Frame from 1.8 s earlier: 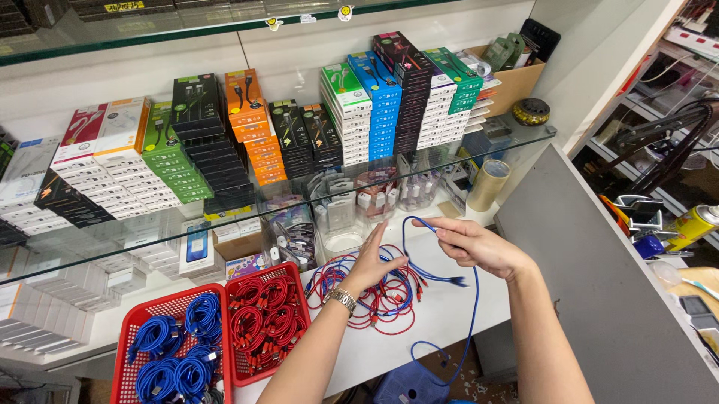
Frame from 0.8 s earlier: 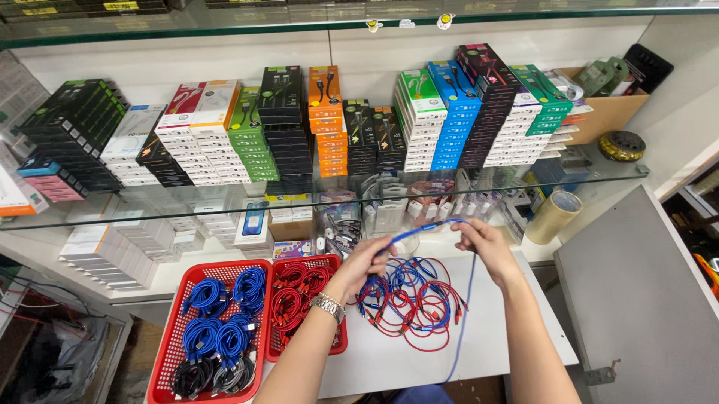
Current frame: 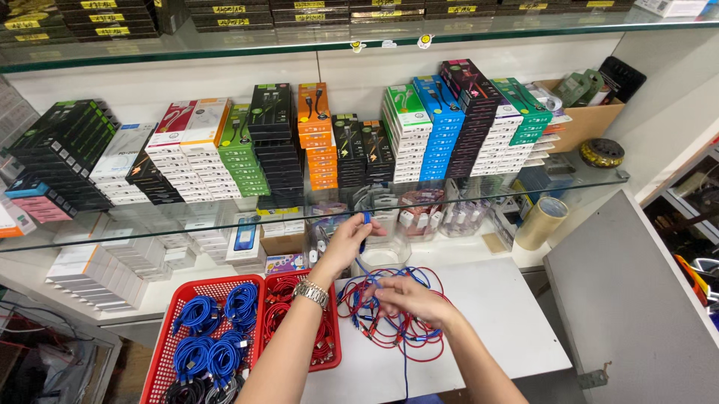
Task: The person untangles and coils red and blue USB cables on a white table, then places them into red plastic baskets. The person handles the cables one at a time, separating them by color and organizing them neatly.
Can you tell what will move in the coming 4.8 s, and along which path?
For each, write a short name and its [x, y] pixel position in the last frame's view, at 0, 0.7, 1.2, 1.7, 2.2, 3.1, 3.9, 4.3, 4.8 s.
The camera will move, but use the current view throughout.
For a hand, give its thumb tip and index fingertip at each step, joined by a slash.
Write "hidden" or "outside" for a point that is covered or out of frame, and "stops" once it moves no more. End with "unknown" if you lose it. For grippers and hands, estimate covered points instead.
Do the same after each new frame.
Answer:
blue braided USB cable: [364, 247] [404, 254] [405, 245] [366, 243] [356, 254] [379, 278] [366, 272] [369, 280] [383, 288]
left hand: [371, 225]/[378, 227] [401, 238]/[412, 243] [394, 246]/[397, 265] [378, 245]/[372, 247] [359, 247]/[357, 253] [372, 258]/[381, 260] [373, 267]/[371, 272] [369, 271]/[371, 275] [380, 277]/[384, 298]
right hand: [377, 291]/[368, 298] [389, 270]/[382, 277] [428, 237]/[421, 244] [387, 281]/[379, 286] [399, 282]/[388, 293] [385, 296]/[377, 305] [379, 306]/[374, 316] [399, 295]/[394, 300] [408, 268]/[404, 273]

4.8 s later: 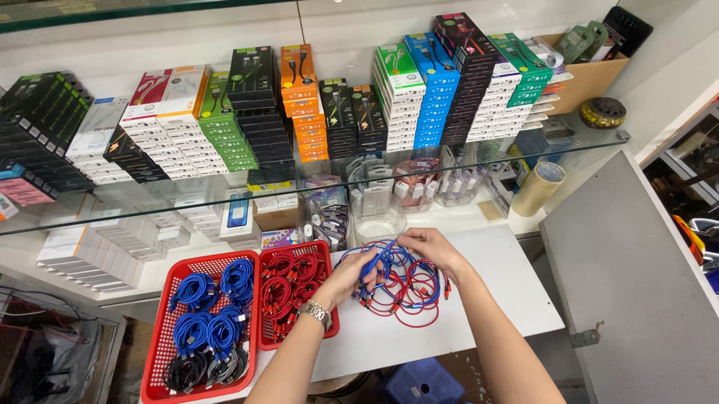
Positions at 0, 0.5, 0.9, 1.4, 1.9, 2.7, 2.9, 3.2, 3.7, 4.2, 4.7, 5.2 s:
blue braided USB cable: [376, 260] [357, 250] [372, 262] [387, 268] [368, 270] [269, 289] [242, 309] [227, 331] [227, 322] [217, 336] stops
red braided USB cable: hidden hidden hidden hidden hidden hidden hidden hidden hidden hidden [394, 288] [374, 248]
left hand: [372, 250]/[378, 270] [361, 235]/[364, 237] [376, 253]/[385, 256] [379, 260]/[385, 256] [366, 264]/[360, 260] [253, 295]/[251, 287] [223, 316]/[218, 314] [208, 340]/[202, 341] [212, 321]/[206, 319] [303, 274]/[301, 273] [344, 270]/[342, 270] [375, 269]/[365, 245]
right hand: [401, 239]/[397, 244] [364, 282]/[361, 273] [386, 254]/[384, 247] [389, 265]/[384, 260] [377, 267]/[376, 261] [281, 282]/[277, 274] [254, 299]/[249, 291] [236, 319]/[229, 311] [240, 312]/[238, 300] [312, 272]/[311, 268] [377, 289]/[374, 283] [381, 240]/[374, 236]

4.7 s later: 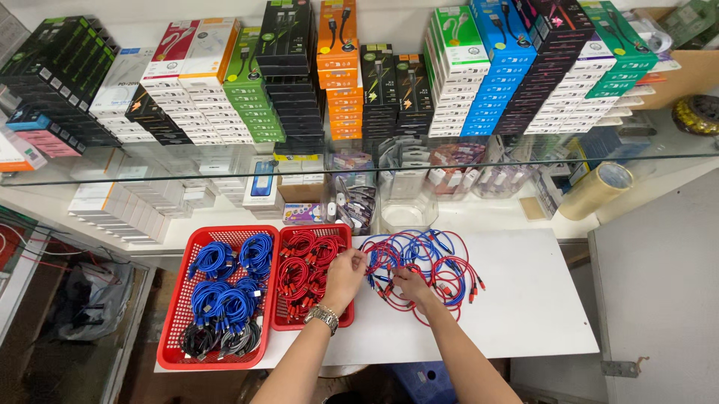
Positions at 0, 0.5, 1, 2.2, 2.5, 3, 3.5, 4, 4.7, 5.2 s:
red braided USB cable: [413, 278] [400, 241] [423, 221] [492, 233] [433, 217] [411, 213] [430, 203] [410, 232] [400, 238] [406, 232]
left hand: [365, 259]/[363, 257] [397, 261]/[390, 234] [377, 243]/[388, 234] [374, 262]/[368, 269] [442, 250]/[442, 240] [389, 222]/[399, 215] [366, 230]/[371, 217] [418, 248]/[425, 257] [385, 216]/[393, 229] [321, 219]/[332, 230]
right hand: [396, 278]/[393, 270] [410, 237]/[402, 230] [464, 221]/[456, 209] [509, 192]/[497, 189] [436, 214]/[430, 206] [444, 220]/[435, 229] [471, 223]/[461, 224] [419, 222]/[415, 218] [406, 262]/[407, 263] [483, 233]/[474, 240]

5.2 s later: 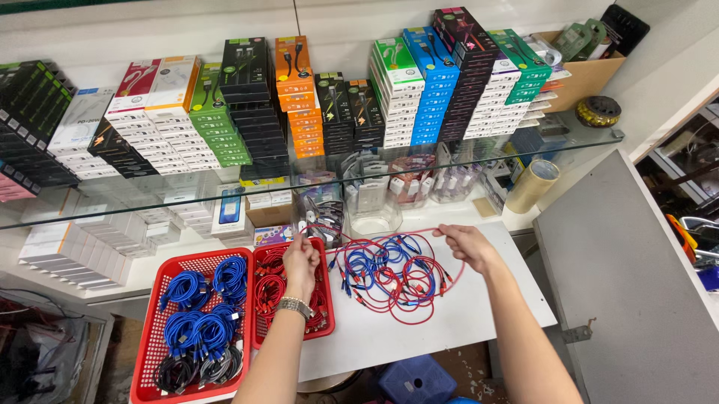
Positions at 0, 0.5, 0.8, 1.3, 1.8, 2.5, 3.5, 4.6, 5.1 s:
red braided USB cable: [376, 237] [389, 266] [364, 226] [374, 228] [372, 234] [371, 215] [360, 233] [346, 236] [348, 260]
left hand: [296, 234]/[308, 243] [374, 240]/[386, 251] [350, 243]/[341, 226] [362, 235]/[366, 244] [364, 230]/[366, 248] [301, 225]/[312, 231] [354, 238]/[352, 260] [330, 226]/[341, 236] [343, 254]/[336, 265]
right hand: [444, 229]/[438, 237] [396, 220]/[379, 237] [380, 220]/[364, 217] [398, 238]/[389, 244] [383, 230]/[379, 230] [442, 229]/[440, 232] [375, 237]/[369, 234] [367, 232]/[362, 236] [366, 265]/[362, 268]

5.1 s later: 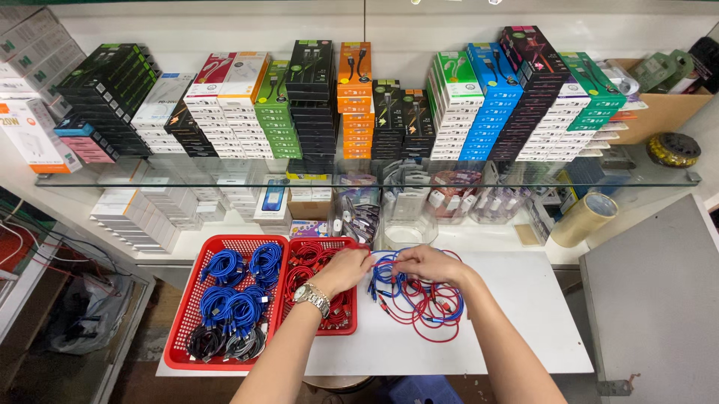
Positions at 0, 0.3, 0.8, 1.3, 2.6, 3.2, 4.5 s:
red braided USB cable: [380, 263] [390, 254] [382, 219] [365, 217] [349, 225] [347, 211] [383, 260]
left hand: [376, 256]/[367, 265] [373, 264]/[368, 282] [348, 226]/[353, 240] [342, 201]/[351, 215] [359, 223]/[363, 225] [343, 195]/[353, 195] [381, 249]/[379, 265]
right hand: [397, 270]/[392, 273] [438, 238]/[435, 223] [428, 235]/[426, 239] [412, 273]/[410, 279] [377, 273]/[373, 283] [373, 257]/[362, 261] [405, 246]/[398, 247]

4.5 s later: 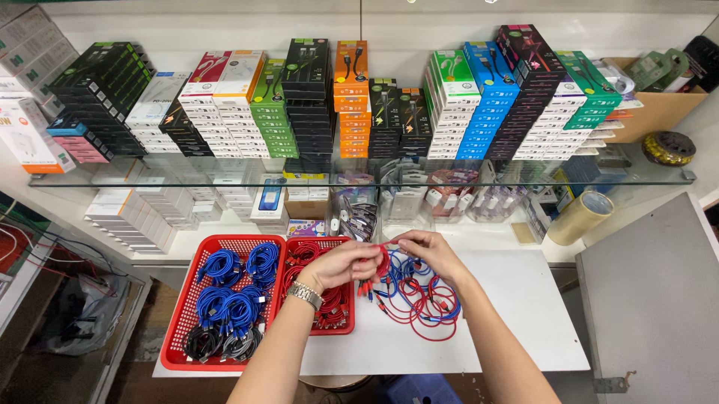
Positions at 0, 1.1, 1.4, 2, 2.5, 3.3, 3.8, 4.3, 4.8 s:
red braided USB cable: [380, 258] [374, 246] [385, 247] [342, 262] [309, 257] [324, 258] [332, 263] stops
red braided USB cable: hidden hidden [427, 299] [427, 299] [427, 299] [427, 299] [427, 299] [431, 299] [444, 234]
left hand: [378, 247]/[376, 263] [372, 233]/[378, 249] [388, 245]/[385, 233] [342, 262]/[330, 248] [291, 259]/[291, 250] [310, 250]/[309, 245] [394, 268]/[394, 262] [416, 280]/[419, 276] [432, 233]/[435, 236]
right hand: [402, 245]/[395, 245] [376, 250]/[373, 236] [388, 246]/[391, 246] [351, 259]/[350, 254] [318, 251]/[320, 248] [323, 253]/[328, 247] [417, 276]/[421, 270] [434, 304]/[430, 299] [454, 238]/[444, 238]

